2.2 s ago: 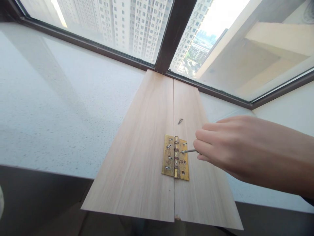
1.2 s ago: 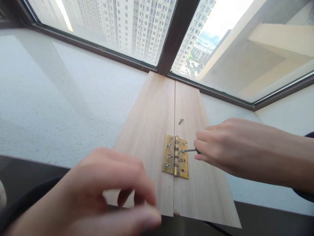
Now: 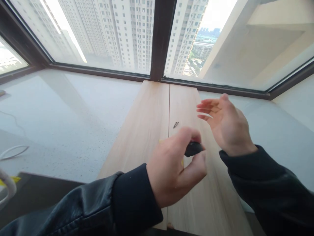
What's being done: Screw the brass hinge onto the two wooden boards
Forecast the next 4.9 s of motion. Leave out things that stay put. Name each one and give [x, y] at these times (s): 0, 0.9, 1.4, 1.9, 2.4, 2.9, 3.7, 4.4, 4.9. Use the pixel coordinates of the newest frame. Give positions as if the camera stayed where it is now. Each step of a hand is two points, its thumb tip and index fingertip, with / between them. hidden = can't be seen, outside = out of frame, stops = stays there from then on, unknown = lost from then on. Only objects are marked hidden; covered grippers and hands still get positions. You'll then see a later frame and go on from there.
black-handled screwdriver: [191, 149] [182, 147] [178, 155] [182, 155] hidden hidden [178, 144] hidden hidden
left hand: [203, 155]/[203, 150] [205, 141]/[177, 157] [174, 155]/[163, 156] [184, 153]/[164, 161] [177, 161]/[163, 155] [188, 149]/[173, 157] [189, 144]/[168, 151] [183, 159]/[164, 159] [184, 148]/[168, 156]
right hand: [216, 94]/[201, 104] [191, 107]/[190, 107] [188, 108]/[189, 108] [196, 110]/[201, 107] [195, 110]/[199, 107] [194, 111]/[198, 109] stops

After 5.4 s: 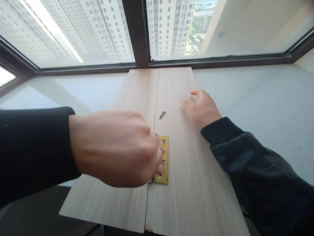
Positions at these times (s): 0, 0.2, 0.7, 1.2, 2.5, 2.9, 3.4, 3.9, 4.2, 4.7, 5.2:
black-handled screwdriver: hidden hidden [151, 153] [152, 154] [108, 146] [107, 144] stops
silver screw: [161, 115] [161, 115] [161, 115] [161, 118] [147, 164] [142, 166] [145, 167] [148, 168] [148, 165] [147, 164] [152, 167]
silver screw: [163, 115] [163, 115] [163, 115] [163, 118] [158, 131] stops
left hand: [157, 157]/[132, 162] [154, 157]/[129, 157] [154, 152]/[127, 160] [154, 153]/[128, 161] [107, 136]/[104, 158] [105, 134]/[105, 154] stops
right hand: [185, 98]/[191, 93] [184, 97]/[191, 91] [164, 116]/[165, 110] [162, 116]/[165, 112] [167, 156]/[167, 162] [167, 160]/[162, 167] [167, 165]/[165, 175] [169, 166]/[165, 176] [168, 160]/[164, 167] [164, 160]/[158, 164] [169, 165]/[167, 176]

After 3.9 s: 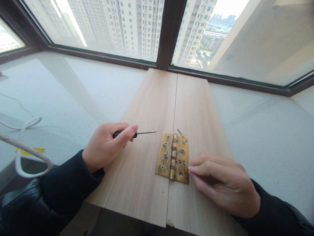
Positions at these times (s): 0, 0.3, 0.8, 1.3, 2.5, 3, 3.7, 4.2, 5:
right hand: [193, 166]/[192, 175] [192, 161]/[190, 167] [189, 160]/[184, 163] [194, 165]/[194, 175] [190, 162]/[189, 166] [187, 160]/[187, 162] [183, 167]/[185, 160] [194, 159]/[183, 160] [189, 159]/[190, 165]

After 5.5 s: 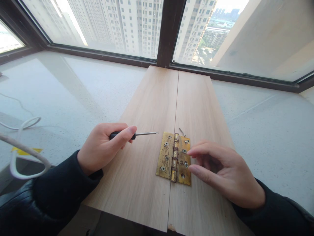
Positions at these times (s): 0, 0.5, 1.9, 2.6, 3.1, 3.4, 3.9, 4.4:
right hand: [189, 164]/[188, 159] [194, 160]/[187, 164] [193, 163]/[191, 167] [190, 166]/[184, 156] [192, 158]/[194, 160] [193, 162]/[193, 166] [198, 163]/[187, 157] [199, 165]/[185, 161]

